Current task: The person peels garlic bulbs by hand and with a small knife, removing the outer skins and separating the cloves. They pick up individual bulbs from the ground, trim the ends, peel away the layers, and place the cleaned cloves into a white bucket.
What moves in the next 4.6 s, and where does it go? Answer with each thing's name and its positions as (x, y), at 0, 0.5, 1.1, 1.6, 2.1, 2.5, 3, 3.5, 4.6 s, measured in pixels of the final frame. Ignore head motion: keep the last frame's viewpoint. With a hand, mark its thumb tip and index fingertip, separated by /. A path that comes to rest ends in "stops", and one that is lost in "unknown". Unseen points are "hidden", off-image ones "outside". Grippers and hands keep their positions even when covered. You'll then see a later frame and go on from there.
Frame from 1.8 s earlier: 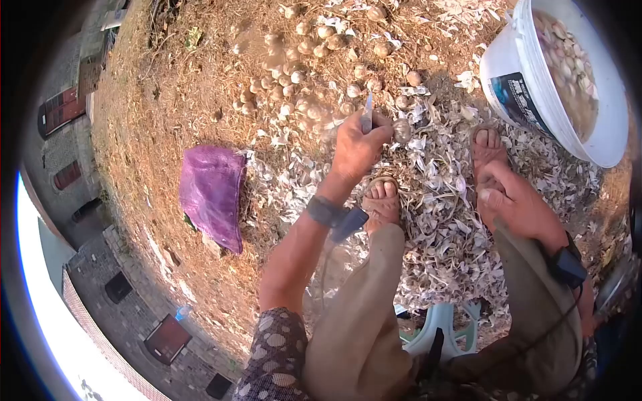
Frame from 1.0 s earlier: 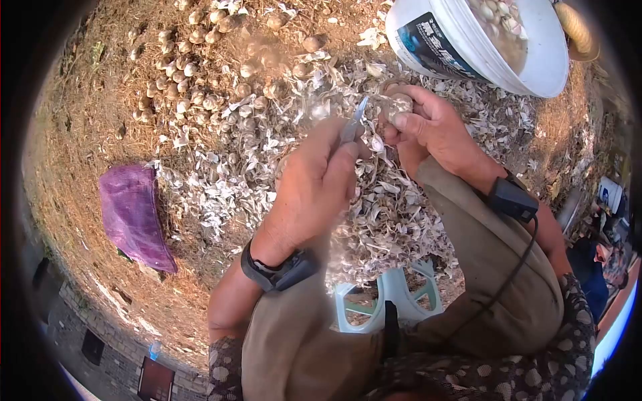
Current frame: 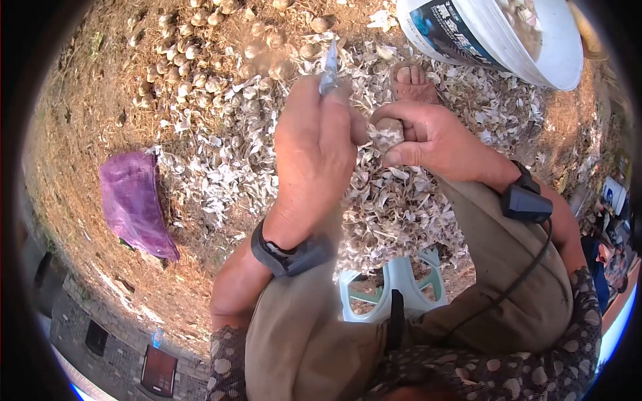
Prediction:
small knife: (329, 68) (388, 123) (388, 125) (265, 64) (365, 98) (368, 100) (349, 125) (295, 107) (341, 97)
garlic bulb: (387, 133) (417, 106) (411, 114) (402, 116) (395, 120) (394, 125) (404, 153) (432, 119) (371, 112)
left hand: (336, 94)/(347, 94) (382, 135)/(382, 145) (383, 137)/(382, 147) (286, 86)/(303, 84) (380, 125)/(371, 123) (376, 133)/(363, 132) (381, 167)/(368, 158) (329, 137)/(327, 151) (380, 125)/(357, 97)
right hand: (390, 151)/(375, 121) (424, 99)/(396, 83) (408, 120)/(391, 106) (402, 132)/(383, 109) (393, 141)/(388, 101) (409, 118)/(376, 106) (407, 136)/(364, 140) (440, 89)/(397, 112) (404, 126)/(395, 97)

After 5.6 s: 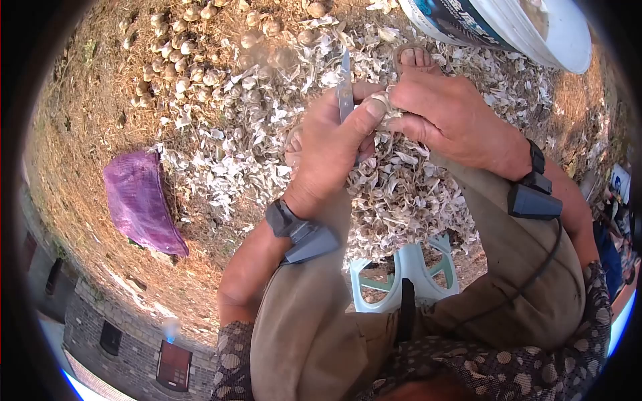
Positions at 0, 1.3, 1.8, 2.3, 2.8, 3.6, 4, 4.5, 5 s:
small knife: (346, 88) (328, 81) (333, 73) (349, 64) (313, 78) (295, 80) (339, 89) (313, 82) (305, 82)
garlic bulb: (381, 108) (373, 96) (383, 94) (397, 86) (360, 101) (327, 137) (338, 135) (354, 132) (366, 134)
small garlic clove section: hidden hidden hidden hidden (391, 97) (390, 104) (391, 110) (388, 101) (396, 96)
left hand: (376, 100)/(380, 94) (362, 95)/(361, 76) (381, 87)/(370, 81) (401, 91)/(390, 74) (328, 80)/(346, 73) (317, 92)/(341, 107) (379, 106)/(372, 114) (349, 97)/(353, 112) (342, 97)/(343, 99)
right hand: (396, 123)/(399, 103) (388, 119)/(384, 80) (394, 111)/(387, 81) (421, 76)/(399, 60) (409, 78)/(376, 78) (403, 112)/(378, 72) (401, 123)/(371, 81) (392, 109)/(381, 84) (402, 110)/(389, 81)

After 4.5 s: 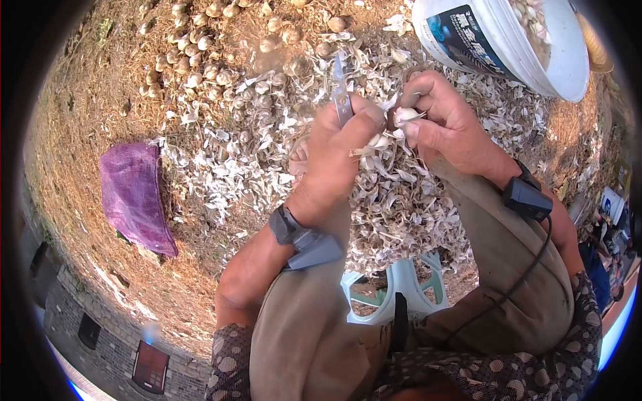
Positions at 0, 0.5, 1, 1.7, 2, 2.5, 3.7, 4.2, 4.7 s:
small knife: (341, 92) (330, 91) (371, 101) (364, 92) (359, 94) (348, 88) (356, 82) (370, 84) (387, 95)
garlic bulb: (373, 143) (385, 146) (396, 149) (378, 161) (373, 159) (372, 156) (403, 115) (408, 108) (411, 100)
left hand: (373, 111)/(374, 125) (363, 110)/(364, 113) (406, 123)/(404, 113) (378, 107)/(396, 116) (377, 107)/(389, 111) (367, 97)/(381, 111) (379, 93)/(390, 96) (390, 106)/(397, 95) (410, 118)/(406, 94)
right hand: (409, 126)/(401, 102) (419, 127)/(411, 100) (423, 135)/(417, 110) (429, 129)/(435, 141) (414, 147)/(416, 119) unknown

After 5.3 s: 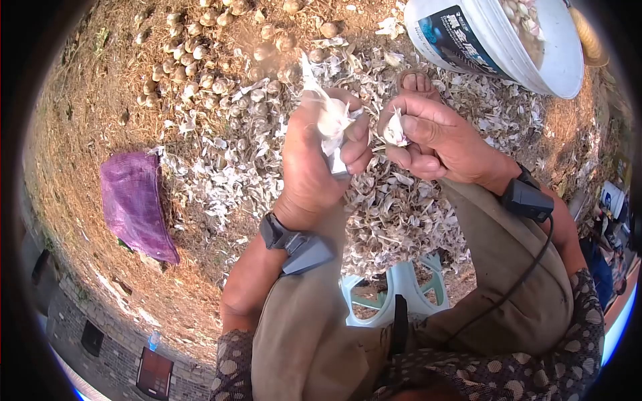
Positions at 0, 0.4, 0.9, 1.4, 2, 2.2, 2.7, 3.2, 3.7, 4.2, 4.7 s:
small knife: (312, 82) (333, 101) (340, 103) (316, 106) (344, 123) (335, 124) (344, 141) (330, 123) (284, 122) (361, 142) (364, 137)
garlic bulb: (334, 118) (361, 122) (366, 126) (348, 128) (359, 129) (351, 126) (361, 136) (351, 133) (319, 127) (369, 137) (371, 132)
cluster of garlic cloves: (395, 129) (397, 98) (397, 115) (394, 125) (395, 111) (389, 116) (397, 114) (397, 128) (408, 129) (402, 116) (405, 116)
left hand: (299, 91)/(354, 99) (383, 124)/(366, 108) (389, 127)/(378, 110) (373, 123)/(366, 116) (376, 122)/(369, 112) (369, 118)/(364, 109) (382, 124)/(377, 110) (373, 125)/(365, 127) (353, 116)/(349, 112) (388, 122)/(385, 114) (385, 123)/(385, 111)
right hand: (408, 114)/(380, 119) (410, 92)/(389, 87) (404, 117)/(399, 107) (405, 125)/(391, 119) (400, 107)/(392, 109) (395, 116)/(388, 116) (399, 125)/(400, 108) (400, 134)/(397, 122) (417, 137)/(406, 115) (406, 135)/(397, 101) (401, 134)/(402, 105)

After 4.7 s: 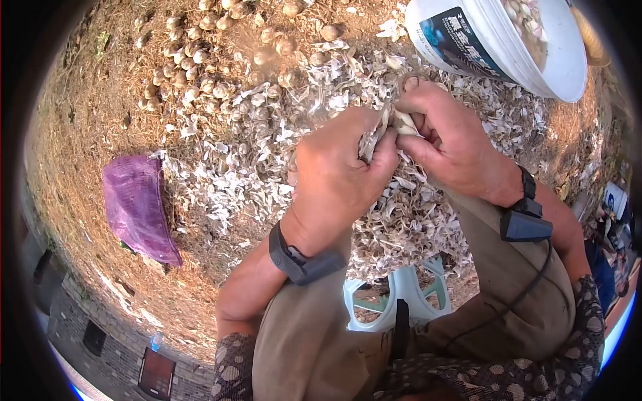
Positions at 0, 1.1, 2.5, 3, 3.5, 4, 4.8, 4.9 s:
small knife: (363, 145) (289, 113) (340, 111) (370, 118) (368, 120) (358, 116) (320, 113) (307, 110)
garlic bulb: (371, 140) (321, 117) (400, 129) (404, 123) (400, 124) (396, 125) (364, 138) (352, 134)
cluster of garlic cloves: (405, 123) (470, 152) hidden hidden hidden hidden hidden hidden
left hand: (384, 131)/(385, 118) (343, 115)/(344, 114) (384, 128)/(379, 117) (415, 144)/(399, 113) (412, 145)/(396, 109) (402, 142)/(388, 113) (364, 163)/(363, 124) (354, 150)/(355, 115)
right hand: (402, 141)/(402, 112) (471, 159)/(473, 129) (403, 146)/(403, 116) (429, 110)/(413, 120) (426, 101)/(410, 114) (413, 84)/(396, 116) (423, 140)/(396, 135) (446, 138)/(419, 133)

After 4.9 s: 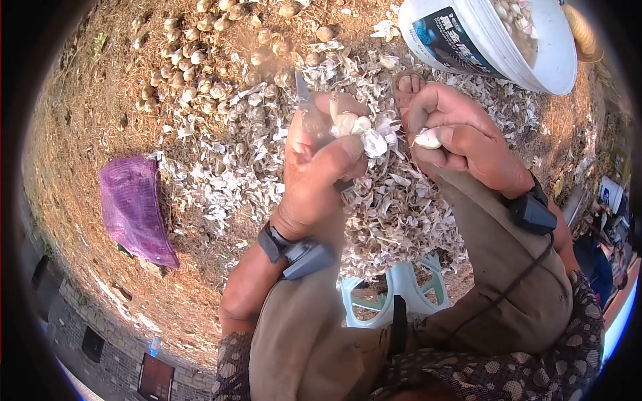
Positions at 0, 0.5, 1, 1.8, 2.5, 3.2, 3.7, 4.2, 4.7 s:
small knife: (307, 104) (326, 103) (359, 118) (273, 102) (362, 123) (341, 121) (357, 120) (336, 111) (365, 138)
garlic bulb: (350, 126) (373, 120) (398, 120) (412, 128) (402, 114) (399, 126) (394, 123) (408, 117) hidden
left hand: (353, 141)/(352, 109) (365, 129)/(365, 93) (383, 137)/(379, 109) (318, 107)/(317, 97) (388, 130)/(384, 125) (370, 125)/(368, 123) (379, 133)/(376, 128) (357, 118)/(362, 107) (379, 141)/(374, 139)
right hand: (439, 128)/(414, 125) (560, 54)/(567, 31) (401, 125)/(394, 121) (423, 110)/(390, 118) (410, 103)/(393, 111) (409, 112)/(383, 118) (400, 115)/(378, 117) (409, 96)/(394, 117) (591, 85)/(553, 50)

